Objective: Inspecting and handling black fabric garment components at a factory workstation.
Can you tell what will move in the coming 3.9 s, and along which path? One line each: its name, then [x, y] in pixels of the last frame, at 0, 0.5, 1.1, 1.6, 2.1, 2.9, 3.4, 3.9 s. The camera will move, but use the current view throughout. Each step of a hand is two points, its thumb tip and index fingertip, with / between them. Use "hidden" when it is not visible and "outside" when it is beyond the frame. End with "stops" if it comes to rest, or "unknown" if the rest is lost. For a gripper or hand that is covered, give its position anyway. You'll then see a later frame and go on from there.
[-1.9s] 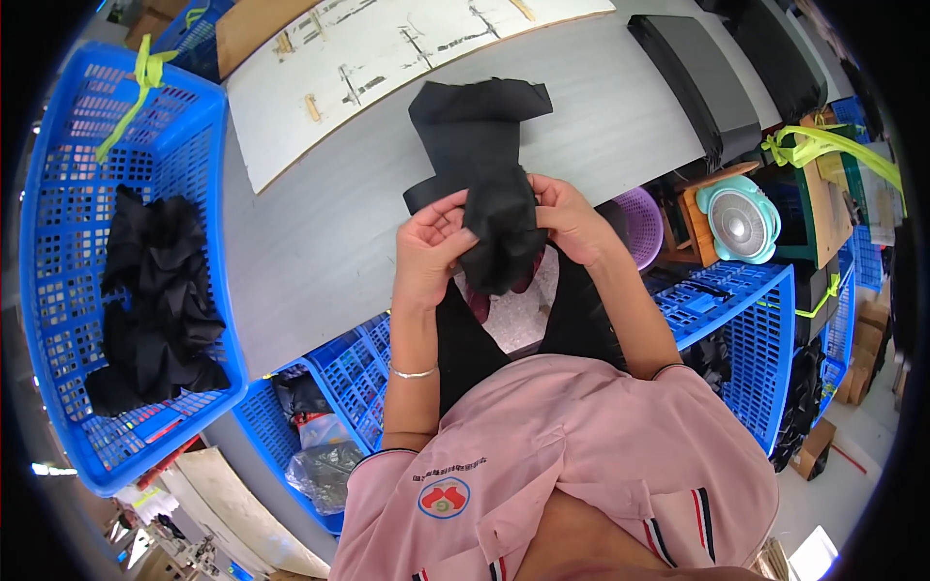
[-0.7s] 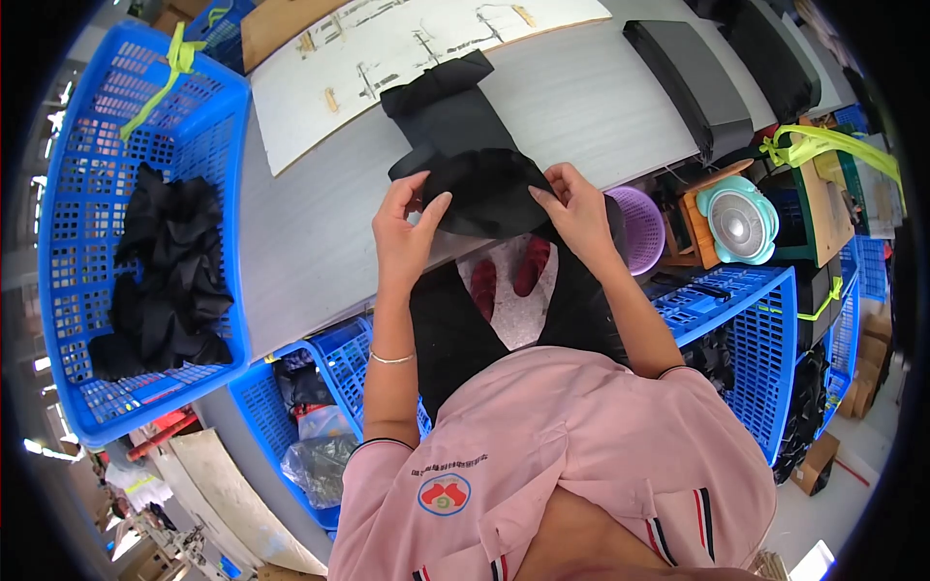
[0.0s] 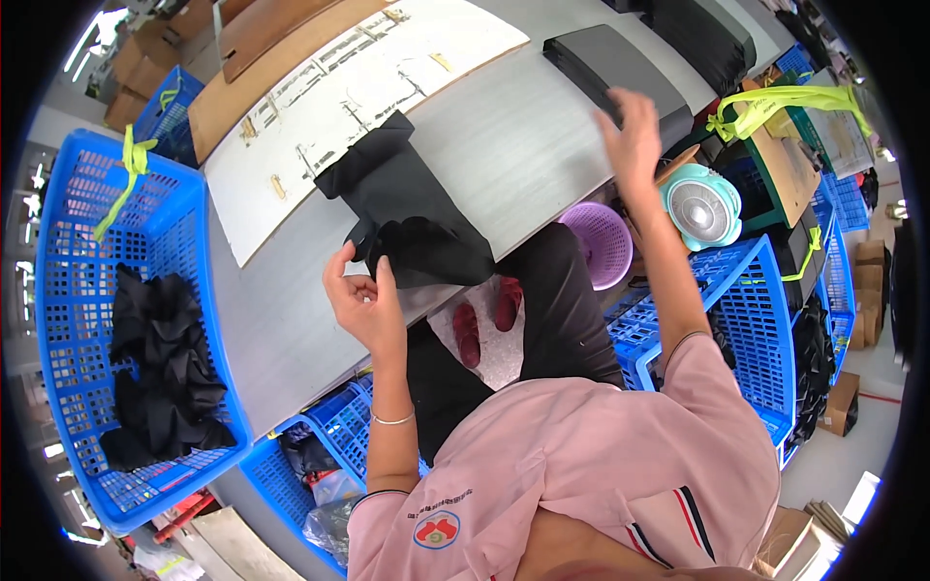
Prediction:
black fabric pouch with loop: [410, 208] [410, 208] [410, 208] [410, 208] [391, 204] [492, 216] [482, 235] [481, 242]
black stiff insert sheet: [622, 76] [624, 77] [566, 299] [514, 298] [495, 293] [520, 306] [520, 323] [508, 326]
left hand: [380, 267]/[357, 252] [454, 309]/[445, 291] [545, 300]/[583, 287] [545, 324]/[534, 299] [406, 274]/[394, 249] [507, 342]/[475, 298] [491, 326]/[482, 285] [492, 334]/[474, 287]
right hand: [590, 119]/[610, 96] [624, 124]/[629, 125] [587, 352]/[582, 350] [570, 349]/[576, 318] [537, 329]/[524, 293] [513, 229]/[492, 216] [516, 255]/[491, 240] [505, 245]/[486, 244]

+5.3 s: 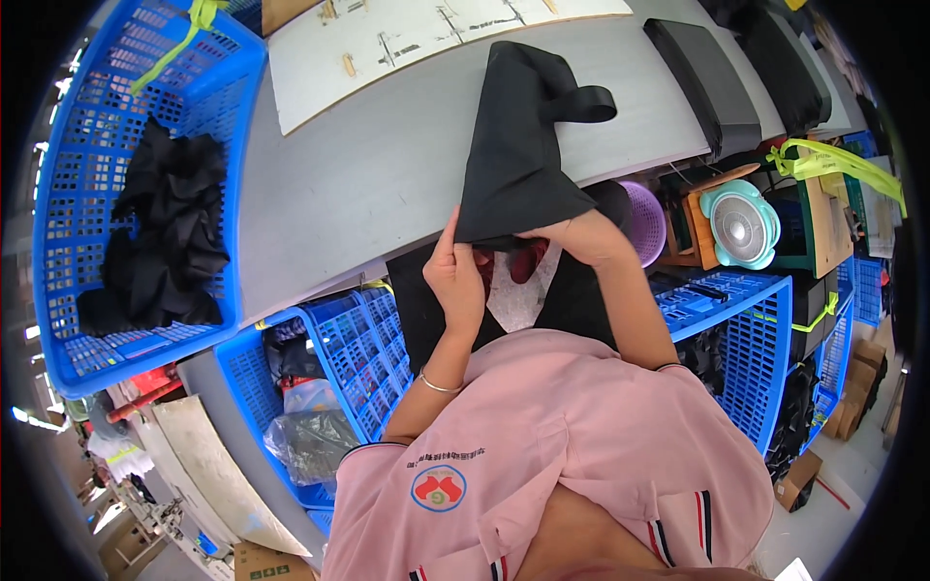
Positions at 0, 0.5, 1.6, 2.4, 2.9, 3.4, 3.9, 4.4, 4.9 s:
black fabric pouch with loop: [519, 148] [519, 134] [477, 219] [598, 282] [710, 381] [691, 464] hidden hidden hidden
left hand: [470, 236]/[463, 207] [521, 236]/[531, 238] [461, 237]/[460, 223] [522, 261]/[546, 259] [552, 289]/[554, 274] [529, 286]/[530, 275] [510, 262]/[512, 246] [221, 173]/[208, 174] [202, 153]/[206, 153]
right hand: [517, 220]/[509, 195] [500, 224]/[490, 188] [499, 313]/[494, 298] [614, 255]/[605, 248] [719, 391]/[717, 386] [705, 477]/[708, 486] [681, 295]/[692, 281] [529, 150]/[523, 138] [528, 152]/[521, 141]

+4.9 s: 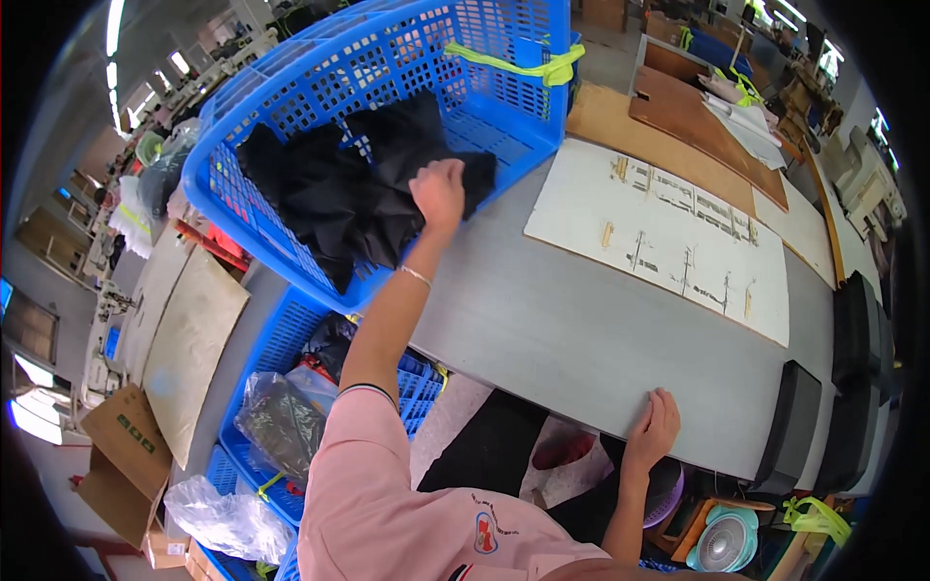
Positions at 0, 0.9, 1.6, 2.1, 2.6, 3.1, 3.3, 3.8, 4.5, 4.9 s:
black fabric pouch with loop: [429, 167] [639, 465] [614, 502] [669, 462] [637, 407] [617, 477] [599, 481] [585, 509] [516, 402] [520, 436]
left hand: [458, 167]/[458, 169] [622, 509]/[636, 478] [612, 441]/[612, 442] [614, 513]/[633, 496] [617, 354]/[624, 354] [645, 443]/[642, 435] [636, 452]/[633, 444] [598, 477]/[611, 484] [575, 415]/[588, 396] [581, 378]/[588, 351]
right hand: [653, 405]/[655, 394] [661, 367]/[662, 345] [656, 422]/[652, 391] [686, 416]/[686, 390] [610, 420]/[611, 398] [633, 461]/[679, 437] [641, 454]/[642, 431] [614, 433]/[607, 448] [583, 435]/[568, 434] [588, 433]/[580, 427]

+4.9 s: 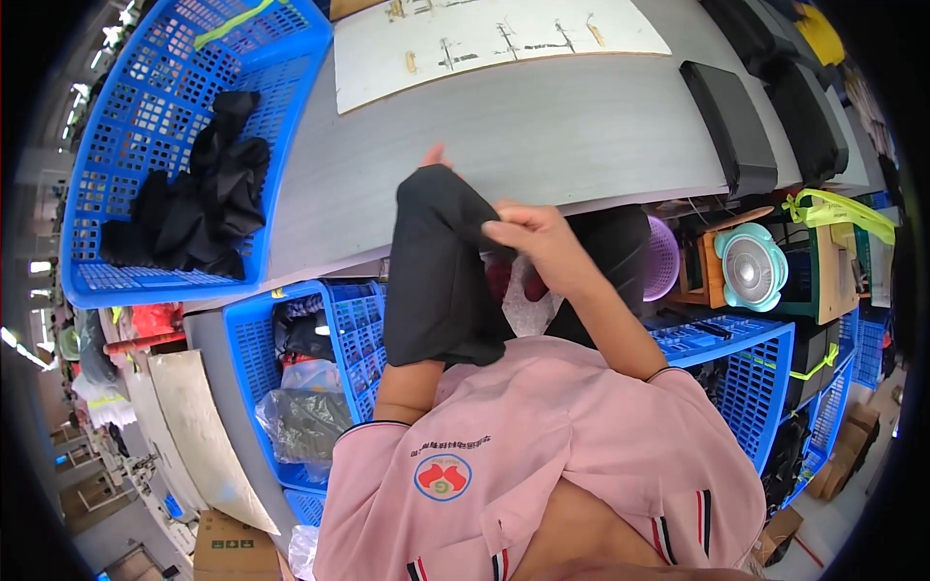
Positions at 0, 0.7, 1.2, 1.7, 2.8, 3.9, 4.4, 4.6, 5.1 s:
black fabric pouch with loop: [440, 269] [471, 242] [467, 213] [525, 135] [536, 128] [513, 121] [523, 121] stops
left hand: [452, 180]/[447, 157] [521, 243]/[523, 210] [454, 227]/[460, 206] [465, 198]/[458, 190] [482, 166]/[486, 152] [485, 159]/[489, 137] [474, 156]/[488, 140] [479, 154]/[489, 134] [481, 198]/[465, 159]
right hand: [494, 220]/[486, 222] [533, 219]/[550, 173] [572, 212]/[575, 214] [601, 155]/[593, 154] [570, 172]/[573, 164] [579, 170]/[572, 143] [572, 155]/[587, 160] [579, 164]/[590, 148] [730, 135]/[737, 136]

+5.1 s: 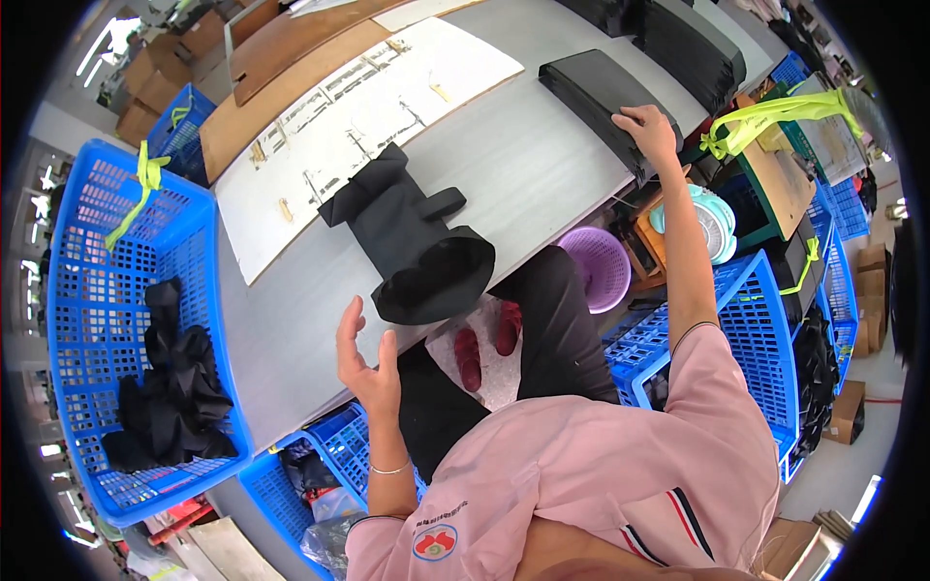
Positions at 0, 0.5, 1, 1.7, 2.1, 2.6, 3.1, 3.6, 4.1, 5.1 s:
black fabric pouch with loop: [404, 235] [404, 235] [404, 235] [404, 235] [408, 219] [473, 229] [478, 254] [468, 265] [467, 261] [436, 234]
black stiff insert sheet: [613, 102] [563, 237] [533, 324] [503, 330] [482, 305] [491, 318] [500, 333] [511, 349] [505, 347] hidden
left hand: [389, 330]/[359, 303] [491, 319]/[505, 297] [539, 341]/[557, 306] [430, 316]/[404, 301] [413, 296]/[415, 252] [498, 354]/[493, 314] [482, 341]/[464, 305] [462, 355]/[468, 320] [473, 350]/[468, 322] [422, 326]/[432, 315]
right hand: [615, 118]/[624, 113] [559, 285]/[569, 283] [577, 364]/[576, 374] [543, 359]/[532, 321] [524, 348]/[514, 304] [495, 274]/[488, 248] [509, 261]/[487, 248] [507, 277]/[488, 264] [507, 274]/[482, 266] [453, 303]/[444, 282]

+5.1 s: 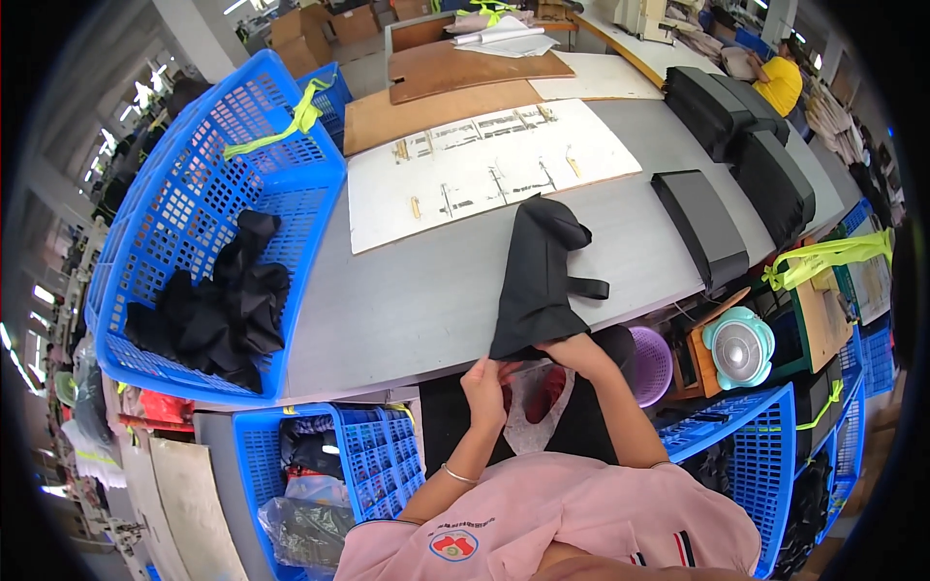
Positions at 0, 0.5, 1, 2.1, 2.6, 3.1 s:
black fabric pouch with loop: [538, 279] [532, 265] [524, 294] [545, 390] [562, 403] [547, 362]
left hand: [496, 352]/[506, 347] [523, 350]/[534, 343] [487, 361]/[465, 347] [504, 363]/[521, 357] [523, 375]/[537, 353] [520, 355]/[522, 335]
right hand: [531, 341]/[529, 321] [521, 343]/[519, 321] [507, 354]/[509, 335] [584, 371]/[575, 361] [589, 386]/[585, 373] [628, 429]/[635, 375]

